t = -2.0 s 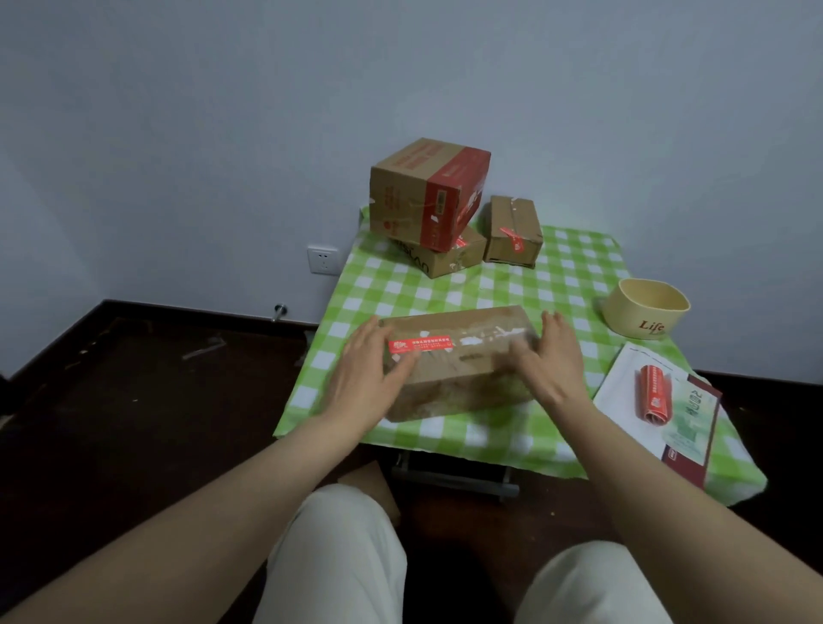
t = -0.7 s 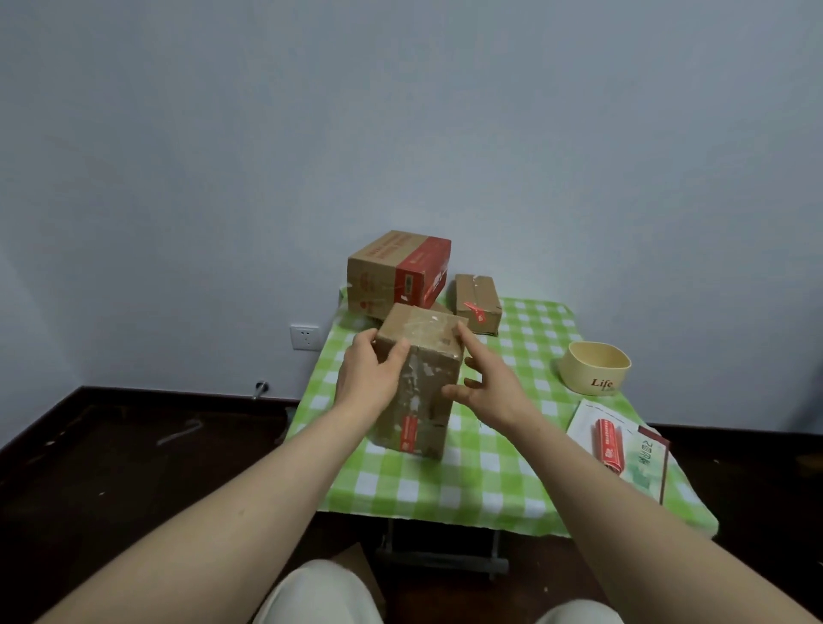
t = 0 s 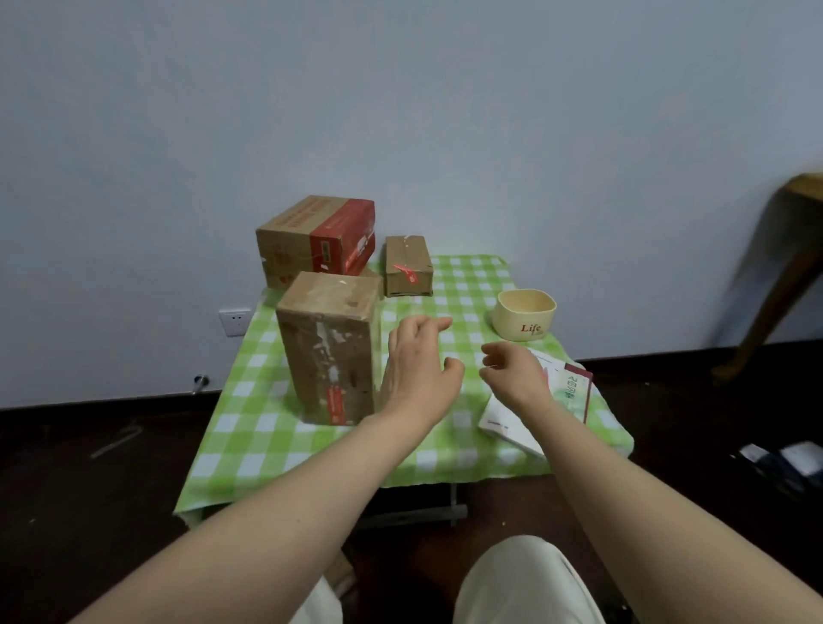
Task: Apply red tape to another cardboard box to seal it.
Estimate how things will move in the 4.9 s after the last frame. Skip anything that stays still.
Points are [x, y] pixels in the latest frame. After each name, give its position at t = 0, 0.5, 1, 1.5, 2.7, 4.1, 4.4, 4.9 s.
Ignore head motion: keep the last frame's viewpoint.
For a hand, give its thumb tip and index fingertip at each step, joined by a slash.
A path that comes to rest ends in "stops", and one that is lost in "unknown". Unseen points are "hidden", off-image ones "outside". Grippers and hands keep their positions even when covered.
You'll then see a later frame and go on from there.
folded strip of red tape labels: [529, 380] [529, 380] [534, 378] [451, 356] [443, 389] [453, 370] [456, 367] [471, 377]
red tape label with white back: hidden hidden hidden hidden [421, 387] [432, 366] [433, 358] [438, 349]
left hand: [449, 353]/[446, 315] [442, 373]/[444, 348] [438, 343]/[452, 328] [463, 361]/[458, 366] [433, 351]/[431, 363] [452, 338]/[446, 343] [444, 351]/[442, 351] [448, 348]/[444, 351]
right hand: [487, 370]/[483, 346] [528, 383]/[537, 379] [533, 389]/[548, 385] [456, 387]/[442, 366] [431, 354]/[428, 358] [451, 332]/[451, 336] [443, 347]/[442, 346] [453, 353]/[457, 352]

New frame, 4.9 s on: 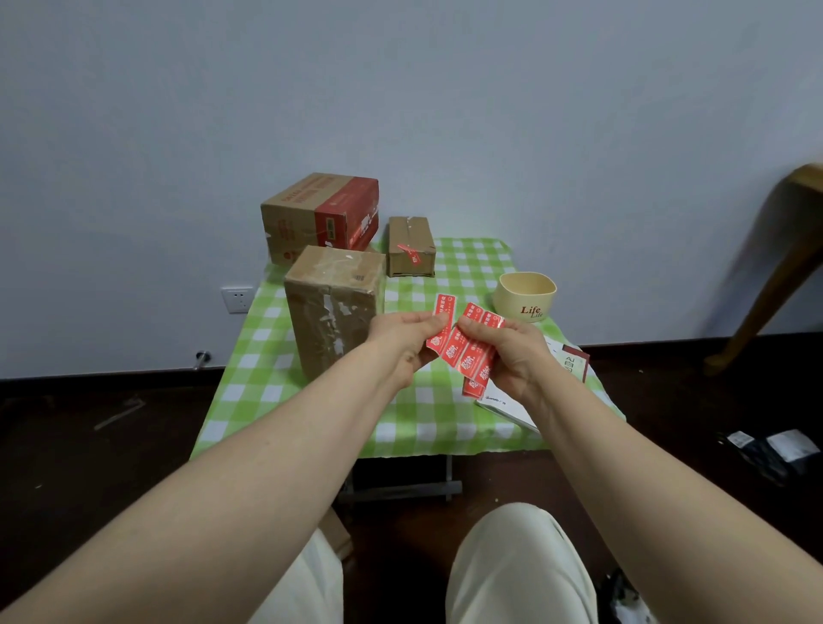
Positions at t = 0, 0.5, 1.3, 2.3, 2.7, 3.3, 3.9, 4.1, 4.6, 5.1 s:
folded strip of red tape labels: [473, 347] [480, 346] [522, 364] hidden hidden hidden hidden hidden [538, 366] [538, 366]
red tape label with white back: [441, 323] [449, 325] [461, 335] [432, 333] [411, 333] [407, 333] [397, 326] [404, 327] [482, 294] [540, 288]
white backing paper: hidden hidden hidden hidden hidden hidden hidden hidden [450, 290] [499, 287]
left hand: [451, 322]/[446, 325] [457, 335]/[450, 332] [459, 348]/[458, 335] [411, 304]/[413, 307] [386, 310]/[388, 313] [382, 313]/[385, 316] [405, 306]/[407, 311] [414, 312]/[416, 322] [432, 295]/[441, 300] [499, 278]/[496, 286]
right hand: [455, 326]/[459, 326] [461, 331]/[461, 324] [526, 364]/[537, 350] [420, 309]/[423, 302] [400, 305]/[400, 303] [393, 304]/[406, 289] [405, 309]/[407, 310] [420, 308]/[419, 316] [506, 296]/[502, 303] [567, 289]/[568, 295]

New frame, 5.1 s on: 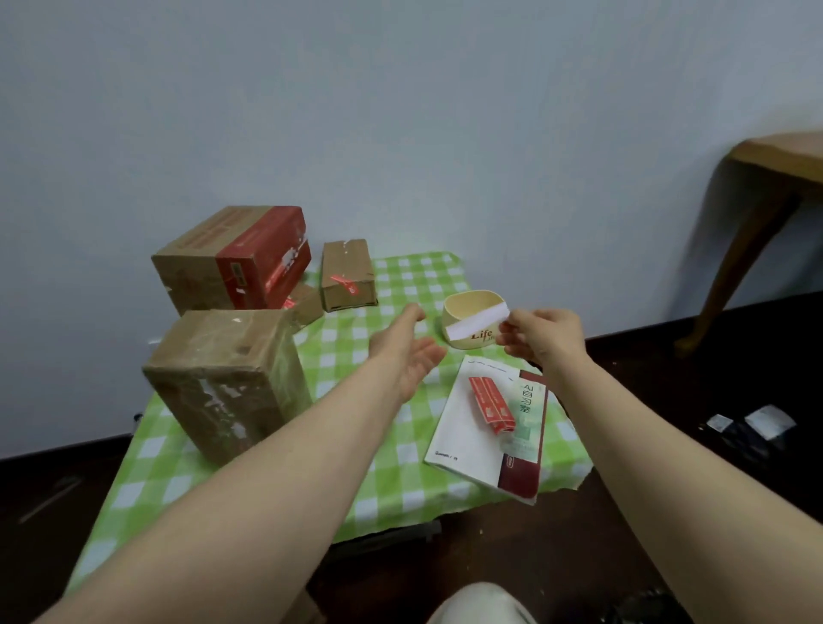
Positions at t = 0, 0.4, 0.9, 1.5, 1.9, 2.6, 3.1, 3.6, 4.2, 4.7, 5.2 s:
brown cardboard box with clear tape: [231, 381] [231, 381] [231, 381] [231, 381] [231, 381] [245, 402] [255, 380] [257, 461] [272, 459] stops
red tape label with white back: [477, 322] [476, 311] [520, 289] [516, 287] [505, 279] [345, 295] [362, 315] [339, 372] [263, 372] [235, 393] [234, 385]
white backing paper: [426, 331] [465, 318] [445, 298] [476, 307] hidden hidden hidden hidden hidden hidden hidden
left hand: [428, 318]/[425, 327] [489, 320]/[470, 307] [424, 291]/[426, 287] [460, 302]/[454, 299] [458, 289]/[469, 286] [274, 307]/[228, 316] [229, 373]/[156, 283] [182, 555]/[129, 410] [188, 402]/[223, 437] [218, 417]/[205, 432] [209, 416]/[211, 424]
right hand: [508, 319]/[508, 328] [484, 316]/[486, 319] [543, 300]/[540, 304] [536, 303]/[532, 304] [525, 299]/[519, 300] [364, 331]/[355, 331] [375, 351]/[365, 348] [353, 401]/[350, 398] [309, 363]/[301, 373] [278, 381]/[263, 381] [288, 368]/[271, 374]

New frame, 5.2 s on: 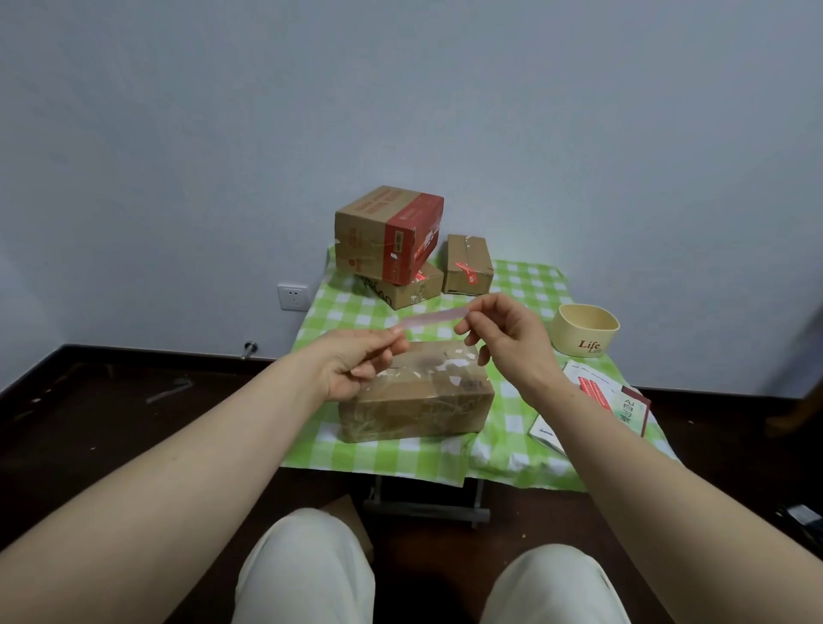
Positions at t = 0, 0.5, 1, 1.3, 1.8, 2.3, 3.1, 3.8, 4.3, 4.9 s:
red tape label with white back: [431, 318] [439, 326] [431, 335] [422, 340] [406, 345] [407, 359] [408, 366] stops
left hand: [401, 337]/[402, 343] [414, 338]/[428, 369] [397, 336]/[399, 341] [392, 333]/[395, 338] [386, 346]/[378, 355] [389, 358]/[375, 366] [388, 364]/[371, 367] [410, 414]/[410, 346] [401, 419]/[394, 343] [422, 421]/[411, 344]
right hand: [475, 315]/[469, 315] [476, 307]/[469, 304] [472, 331]/[454, 323] [450, 336]/[453, 329] [428, 346]/[437, 335] [430, 356]/[434, 349] [428, 362]/[429, 354] [424, 409]/[412, 350] [440, 411]/[430, 349] [419, 418]/[411, 349]

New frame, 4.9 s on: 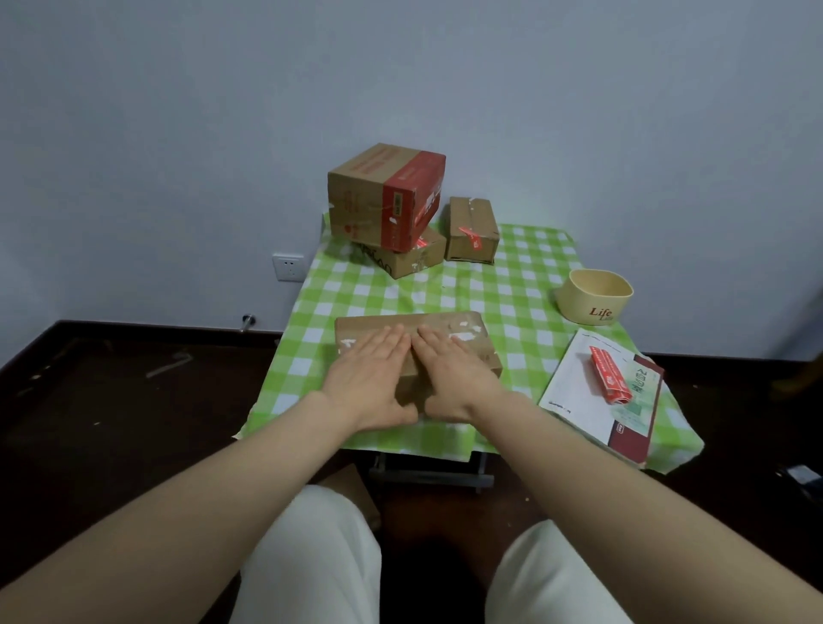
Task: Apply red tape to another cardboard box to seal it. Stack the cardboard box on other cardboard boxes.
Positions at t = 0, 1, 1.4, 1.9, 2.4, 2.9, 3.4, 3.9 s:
brown cardboard box with clear tape: [415, 359] [415, 359] [408, 357] [413, 331] [553, 225] [559, 200] [544, 234] [545, 241]
red tape label with white back: [407, 343] [407, 343] [407, 336] [411, 313] [585, 191] [574, 174] [545, 215] [546, 220]
left hand: [426, 398]/[413, 316] [411, 392]/[392, 322] [389, 332]/[356, 354] [368, 282]/[351, 297] [431, 215]/[435, 238] [482, 211]/[487, 216] [474, 231]/[476, 234] [448, 259]/[445, 260]
right hand: [423, 393]/[413, 321] [436, 386]/[416, 330] [467, 343]/[467, 351] [464, 406]/[494, 281] [565, 250]/[606, 238] [554, 194]/[602, 201] [522, 239]/[573, 233] [454, 219]/[501, 212]

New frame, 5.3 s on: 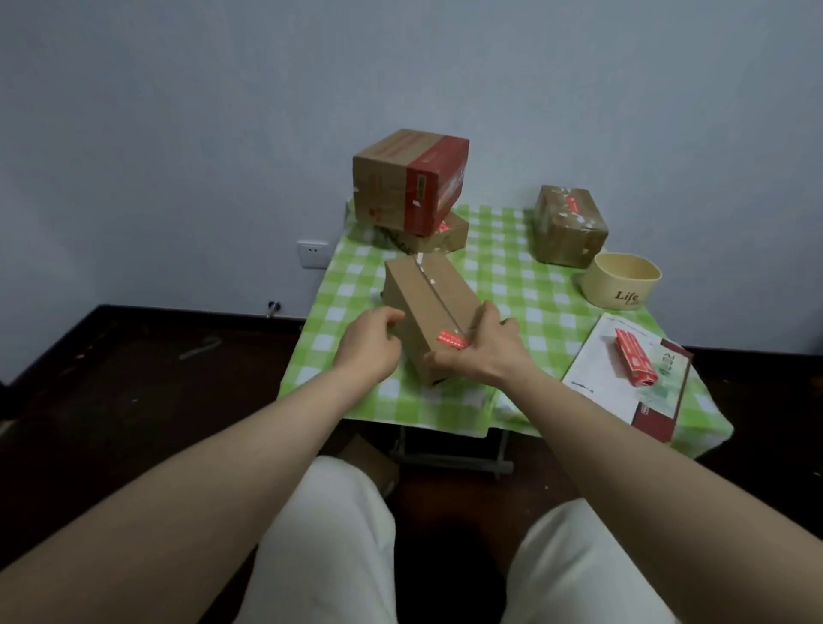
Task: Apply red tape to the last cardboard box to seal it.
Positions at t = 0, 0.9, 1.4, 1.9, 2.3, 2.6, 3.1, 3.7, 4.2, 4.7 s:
creased red tape label: [453, 340] [455, 350] [455, 351] [456, 351] [453, 351] [459, 349] [469, 350] [480, 357] [486, 363] [489, 371]
left hand: [390, 336]/[400, 311] [434, 336]/[433, 317] [432, 337]/[433, 318] [432, 337]/[433, 317] [431, 337]/[435, 317] [432, 337]/[433, 317] [459, 365]/[435, 317] stops
right hand: [425, 355]/[478, 309] [443, 331]/[439, 333] [451, 328]/[444, 335] [445, 335]/[435, 331] [442, 339]/[434, 337] [452, 332]/[448, 330] [475, 328]/[468, 327] [489, 344]/[486, 345] [504, 359]/[497, 359] [513, 373]/[504, 372]

